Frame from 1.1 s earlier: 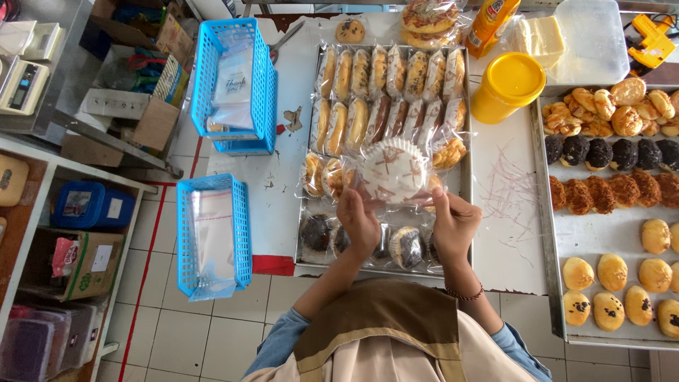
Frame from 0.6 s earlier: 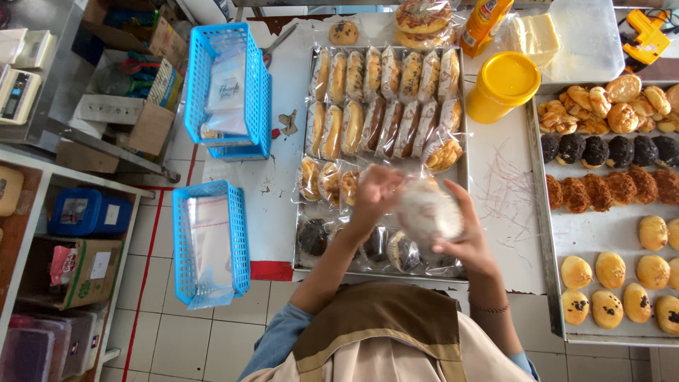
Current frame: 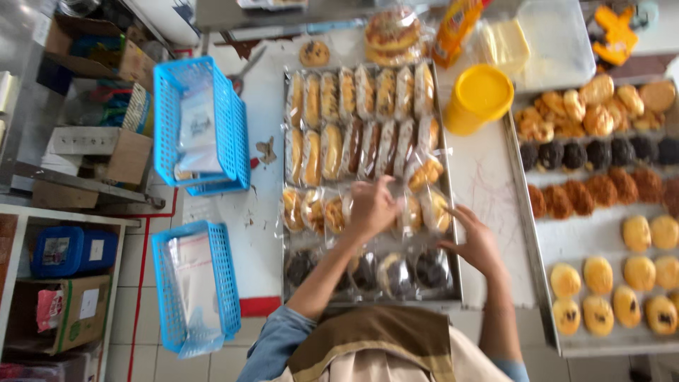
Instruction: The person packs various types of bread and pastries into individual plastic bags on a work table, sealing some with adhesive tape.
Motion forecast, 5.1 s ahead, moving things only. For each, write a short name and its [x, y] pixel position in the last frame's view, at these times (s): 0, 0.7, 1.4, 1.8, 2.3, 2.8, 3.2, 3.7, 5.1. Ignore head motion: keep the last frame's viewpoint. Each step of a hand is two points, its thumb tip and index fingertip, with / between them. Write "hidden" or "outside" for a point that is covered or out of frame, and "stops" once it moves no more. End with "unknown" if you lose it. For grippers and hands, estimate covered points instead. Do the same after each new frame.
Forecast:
bagged round bun with dark topping in paper cup: [314, 53] [314, 53] [350, 166] [381, 263] [378, 282] [384, 269] [389, 259] [365, 233] [358, 210]
left hand: [403, 203]/[394, 181] [280, 59]/[275, 62] [370, 254]/[360, 239] [352, 271]/[368, 251] [339, 283]/[345, 266] [369, 291]/[376, 266] [371, 266]/[380, 248] [387, 270]/[367, 254] [313, 239]/[326, 247]
right hand: [443, 242]/[452, 208] [479, 209]/[505, 185] [350, 227]/[367, 189] [404, 300]/[387, 259] [421, 296]/[407, 286] [383, 277]/[383, 268] [501, 209]/[493, 211] [365, 270]/[371, 245] [395, 259]/[382, 252]

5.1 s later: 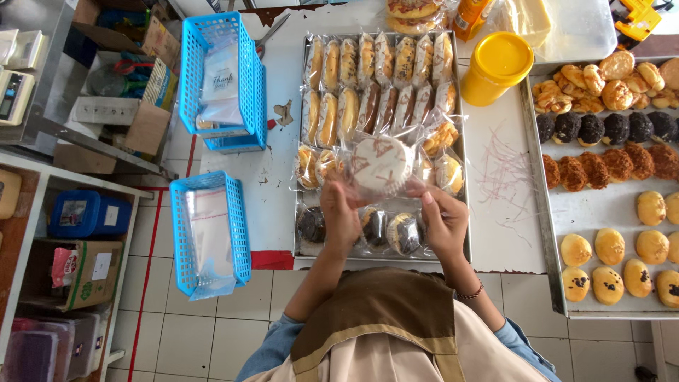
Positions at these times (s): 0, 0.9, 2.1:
bagged round bun with dark topping in paper cup: [380, 166] [399, 208] [524, 144]
left hand: [341, 179]/[353, 189] [371, 198]/[371, 164] [457, 130]/[447, 113]
right hand: [424, 197]/[411, 191] [419, 224]/[418, 189] [498, 157]/[548, 130]

